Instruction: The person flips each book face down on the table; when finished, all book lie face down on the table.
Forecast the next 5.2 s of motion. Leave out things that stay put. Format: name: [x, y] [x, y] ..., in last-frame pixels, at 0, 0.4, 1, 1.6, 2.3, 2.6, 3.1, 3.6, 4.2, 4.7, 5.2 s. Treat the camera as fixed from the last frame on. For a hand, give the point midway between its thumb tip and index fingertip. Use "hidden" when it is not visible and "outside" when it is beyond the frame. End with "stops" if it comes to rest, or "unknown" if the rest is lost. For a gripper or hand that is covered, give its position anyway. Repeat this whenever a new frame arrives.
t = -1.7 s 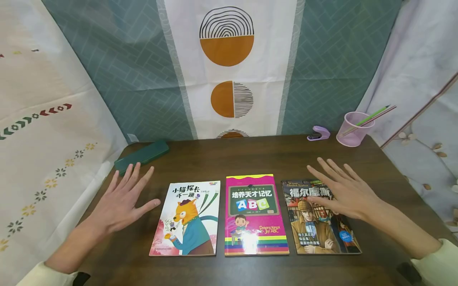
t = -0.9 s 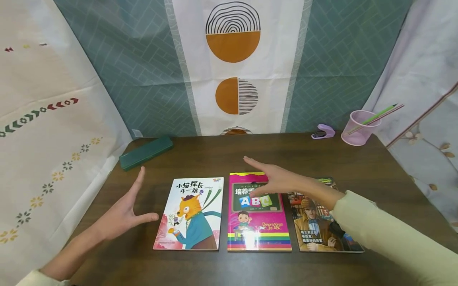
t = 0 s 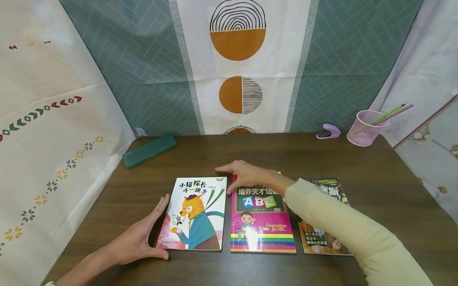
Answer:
white picture book with orange cat cover: [192, 213] [192, 213] [193, 212] [192, 207] [189, 197] [181, 187] [177, 170] [176, 164] [187, 180] [192, 192] [191, 191]
left hand: [167, 225] [171, 228] [172, 232] [169, 227] [157, 209] [147, 201] [132, 186] [128, 175] [146, 192] [154, 207] [154, 208]
right hand: [218, 181] [217, 183] [217, 185] [217, 186] [216, 182] [213, 177] [214, 167] [217, 154] [222, 153] [219, 159] [216, 158]

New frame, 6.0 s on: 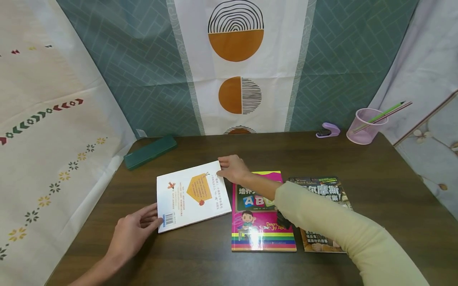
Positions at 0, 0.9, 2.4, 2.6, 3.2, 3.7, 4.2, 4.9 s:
left hand: [158, 213] [154, 204] [170, 187] [169, 189] [165, 193] [161, 200] [158, 208] [159, 216]
right hand: [215, 166] [213, 173] [215, 201] [217, 200] [217, 199] [219, 194] [221, 184] [218, 176]

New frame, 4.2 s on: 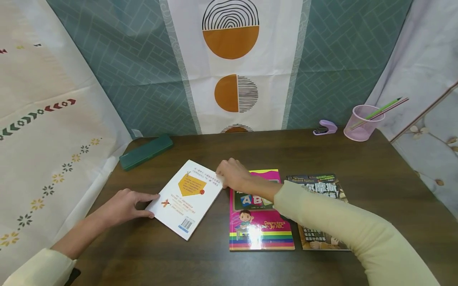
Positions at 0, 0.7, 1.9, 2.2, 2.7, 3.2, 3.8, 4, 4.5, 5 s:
white picture book with orange cat cover: [187, 197] [189, 200] [191, 204] stops
left hand: [154, 209] [155, 217] [159, 234] [158, 234] [156, 234] [153, 226] [176, 189] [194, 187] [231, 211] [240, 231]
right hand: [218, 184] [215, 175] [217, 173] [217, 173] [217, 173] [219, 171] [250, 174] [261, 174] [271, 177] [271, 178]

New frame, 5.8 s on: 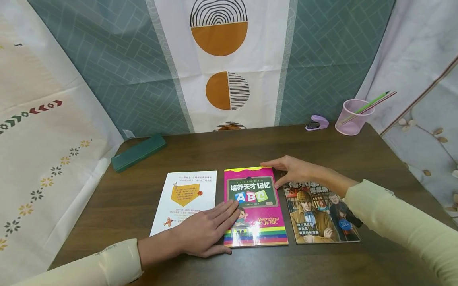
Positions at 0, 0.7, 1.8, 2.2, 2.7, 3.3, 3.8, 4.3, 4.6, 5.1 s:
pink ABC book with rainbow stripes: [253, 204] [255, 200] [253, 181] [251, 172] [243, 157] [241, 152] [246, 161] [247, 172] [248, 177] [247, 183]
left hand: [235, 233] [237, 225] [223, 191] [218, 179] [205, 167] [194, 163] [200, 178] [206, 195] [210, 202] [212, 211]
right hand: [264, 175] [266, 177] [266, 172] [269, 167] [273, 157] [282, 145] [284, 140] [280, 142] [277, 145] [270, 147]

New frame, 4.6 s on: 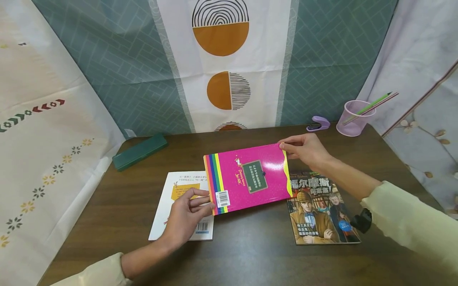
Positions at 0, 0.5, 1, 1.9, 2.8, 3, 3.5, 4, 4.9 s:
pink ABC book with rainbow stripes: [248, 177] [247, 183] [247, 188] [246, 194] stops
left hand: [210, 202] [212, 210] [214, 217] [220, 229] [219, 235] [212, 216] [202, 187] [209, 192] [214, 200]
right hand: [278, 145] [271, 147] [265, 149] [257, 153] [253, 156] [255, 159] [269, 176] [276, 184] [279, 183]

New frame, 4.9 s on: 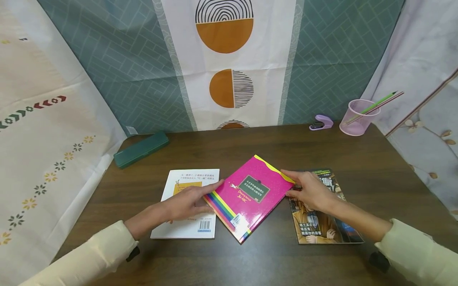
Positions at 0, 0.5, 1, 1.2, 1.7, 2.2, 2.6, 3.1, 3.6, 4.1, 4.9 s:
left hand: [217, 199] [217, 202] [218, 211] [220, 216] [224, 226] [227, 233] [227, 234] [227, 234] [224, 210] [241, 184] [289, 190]
right hand: [282, 182] [280, 178] [275, 173] [272, 172] [269, 171] [268, 170] [268, 170] [268, 171] [279, 166] [303, 168] [327, 171]

